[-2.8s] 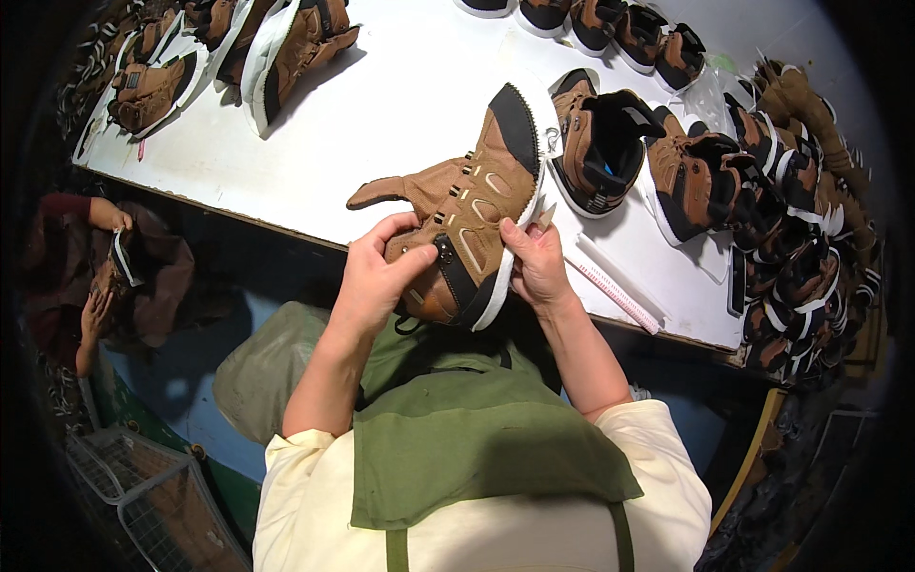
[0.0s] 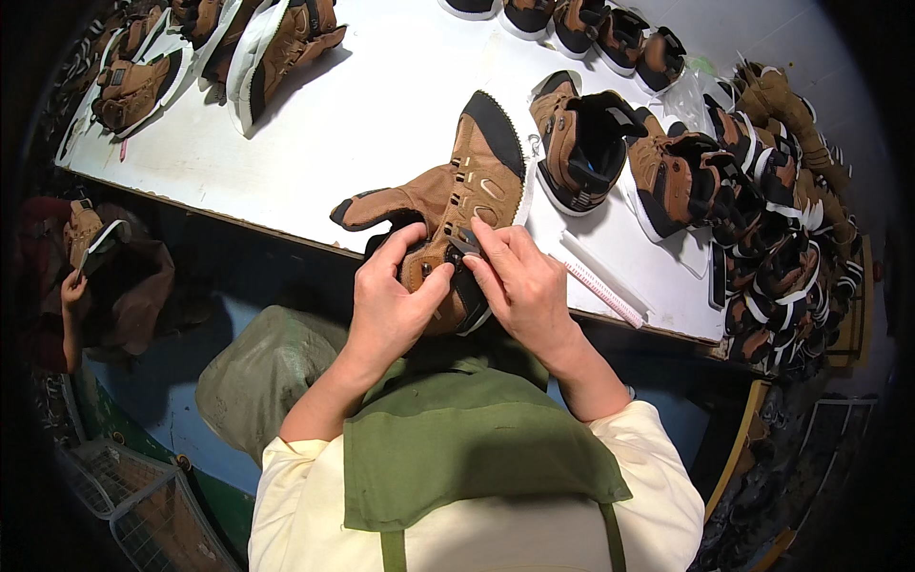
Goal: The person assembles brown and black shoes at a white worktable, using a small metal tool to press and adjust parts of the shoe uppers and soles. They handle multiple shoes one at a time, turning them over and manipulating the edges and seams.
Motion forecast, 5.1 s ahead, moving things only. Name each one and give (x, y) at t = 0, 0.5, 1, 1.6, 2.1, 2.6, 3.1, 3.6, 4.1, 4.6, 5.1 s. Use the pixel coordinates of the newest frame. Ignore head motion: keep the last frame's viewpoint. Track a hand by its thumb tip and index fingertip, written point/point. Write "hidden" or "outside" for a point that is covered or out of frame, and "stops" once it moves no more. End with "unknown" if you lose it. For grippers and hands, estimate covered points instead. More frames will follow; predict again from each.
brown and black shoe upper: (460, 207) (462, 207) (463, 206) (460, 206) (451, 214) (414, 213) stops
small metal thread snips: (469, 243) (469, 244) (470, 243) (462, 247) (473, 233) (433, 219) (419, 212) (419, 217) stops
right hand: (471, 261)/(479, 221) (476, 262)/(477, 222) (474, 260)/(480, 221) (467, 263)/(468, 225) (475, 245)/(475, 211) (438, 230)/(436, 201) (426, 223)/(425, 201) (423, 228)/(424, 208) stops

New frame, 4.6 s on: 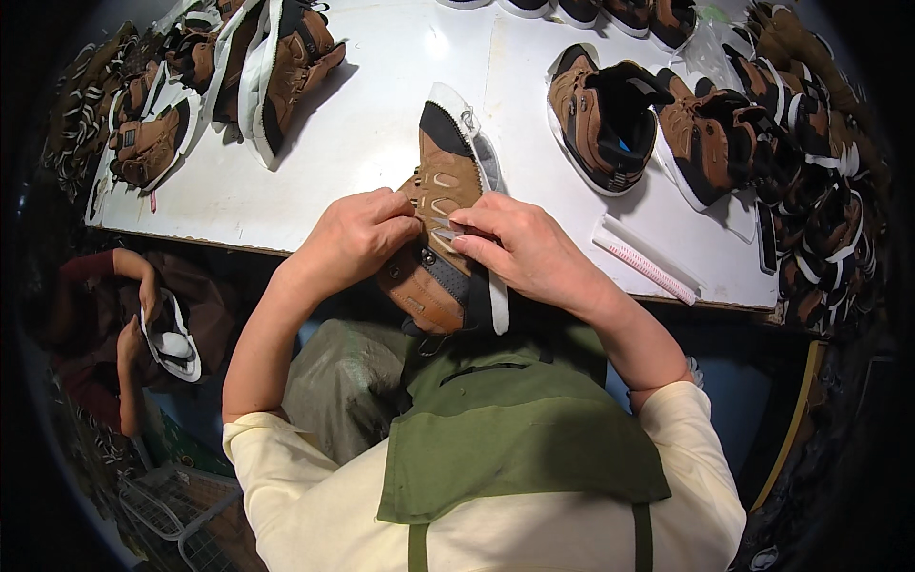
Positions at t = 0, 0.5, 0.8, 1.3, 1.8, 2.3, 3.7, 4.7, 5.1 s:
small metal thread snips: (449, 230) (448, 230) (449, 229) (436, 228) (433, 229) (428, 234) (429, 237) (422, 239) (421, 240)
left hand: (406, 235)/(410, 225) (397, 246)/(402, 234) (397, 233)/(403, 214) (394, 282)/(372, 255) (385, 258)/(378, 242) (385, 254)/(380, 237) (405, 245)/(402, 240) stops
right hand: (461, 243)/(457, 218) (462, 243)/(456, 217) (461, 241)/(461, 220) (453, 242)/(453, 223) (465, 236)/(457, 223) (459, 238)/(455, 231) (446, 242)/(441, 222) (446, 241)/(447, 238) (438, 242)/(446, 240)

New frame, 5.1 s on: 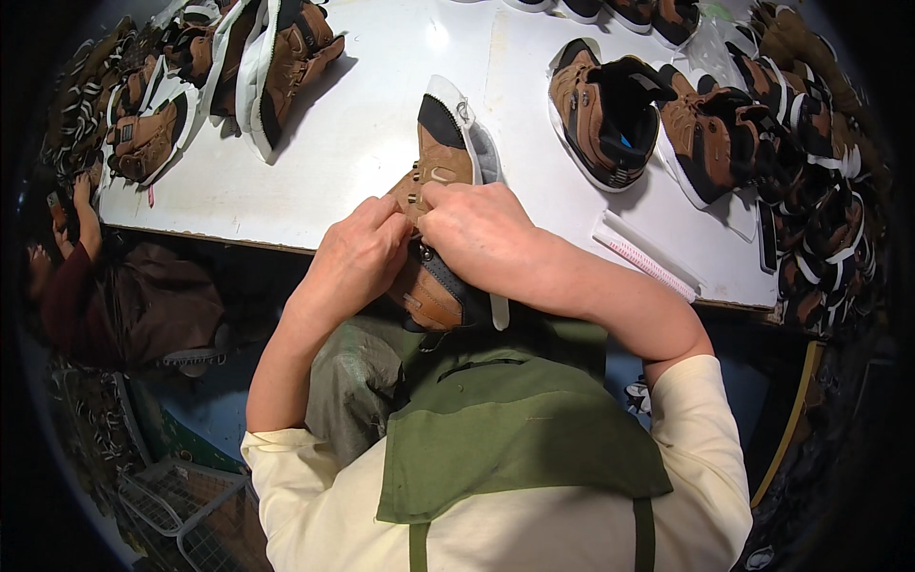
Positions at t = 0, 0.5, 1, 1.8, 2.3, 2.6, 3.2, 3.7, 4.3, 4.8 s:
small metal thread snips: (419, 235) (419, 234) (498, 185) (481, 205) (467, 215) (451, 224) stops
left hand: (399, 241)/(396, 235) (392, 238)/(393, 227) (374, 346)/(359, 342) (436, 220)/(434, 208) (428, 225)/(423, 215) stops
right hand: (437, 237)/(444, 234) (437, 234)/(442, 228) (494, 194)/(487, 175) (489, 217)/(487, 198) (479, 233)/(483, 209) (480, 232)/(474, 219) (476, 232)/(476, 230) (475, 228)/(470, 220) (474, 229)/(476, 230) (465, 227)/(466, 218)

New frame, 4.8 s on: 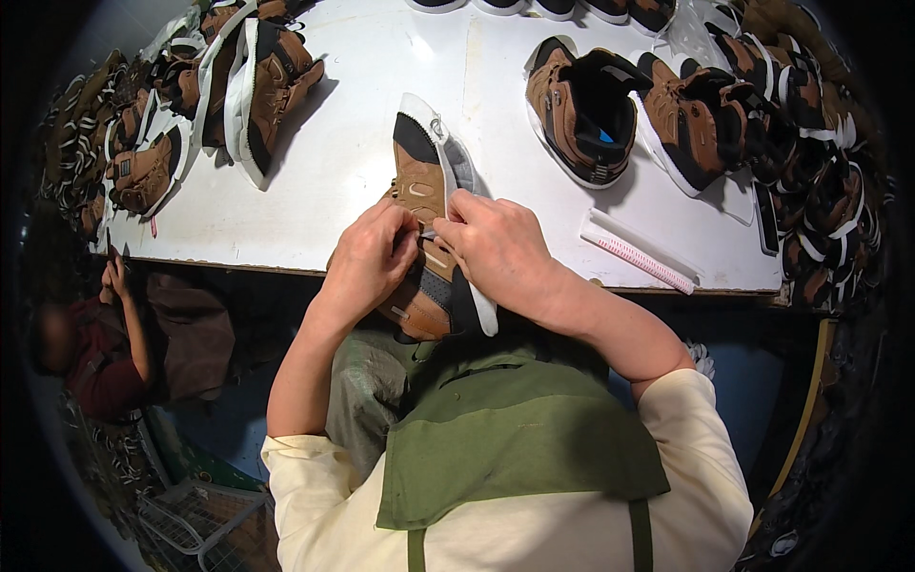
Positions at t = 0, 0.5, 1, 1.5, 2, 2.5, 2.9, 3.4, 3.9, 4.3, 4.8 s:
brown and black shoe upper: (427, 229) (428, 229) (428, 227) (425, 233) (469, 197) (480, 194) (484, 209) (481, 214) (476, 217) (468, 212) (464, 214)
small metal thread snips: (429, 236) (431, 235) (489, 170) (463, 175) (548, 144) (555, 139) (554, 142) (546, 141) (539, 138) (544, 144) (539, 148)
left hand: (408, 237)/(405, 229) (412, 239)/(407, 231) (342, 302)/(335, 306) (363, 307)/(367, 279) (449, 274)/(449, 223) (452, 270)/(458, 215) (451, 270)/(457, 222) (446, 272)/(459, 223) (448, 280)/(463, 229) (446, 290)/(446, 223) (447, 292)/(448, 228)
right hand: (448, 239)/(448, 230) (449, 239)/(449, 231) (490, 187)/(494, 174) (436, 201)/(439, 191) (516, 150)/(491, 151) (525, 154)/(503, 152) (525, 160)/(501, 162) (520, 162)/(496, 164) (510, 163)/(495, 171) (504, 169)/(498, 190) (503, 168)/(487, 182)

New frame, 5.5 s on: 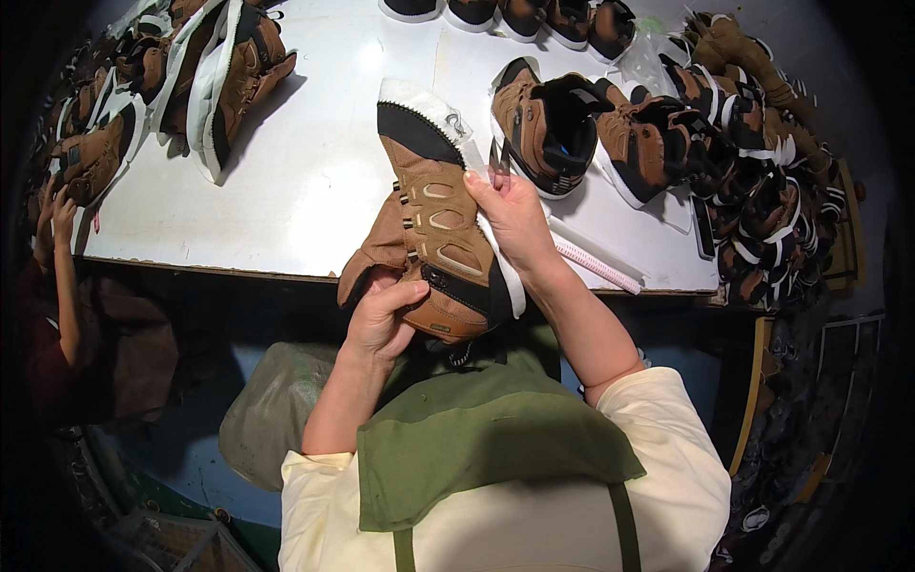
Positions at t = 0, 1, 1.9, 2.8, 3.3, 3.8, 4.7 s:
brown and black shoe upper: (436, 226) (420, 233) (413, 215) (426, 204) (453, 212) (454, 192) (477, 220)
small metal thread snips: (499, 162) (470, 154) (480, 129) (500, 184) (526, 133) (527, 125) (556, 147)
left hand: (422, 285)/(420, 230) (396, 274)/(403, 229) (386, 293)/(376, 228) (413, 291)/(389, 232) (436, 316)/(414, 240) (452, 323)/(423, 247) (442, 334)/(414, 259)
right hand: (469, 173)/(453, 188) (441, 166)/(431, 187) (452, 138)/(434, 150) (472, 193)/(471, 193) (497, 142)/(491, 155) (504, 132)/(488, 134) (524, 130)/(527, 134)

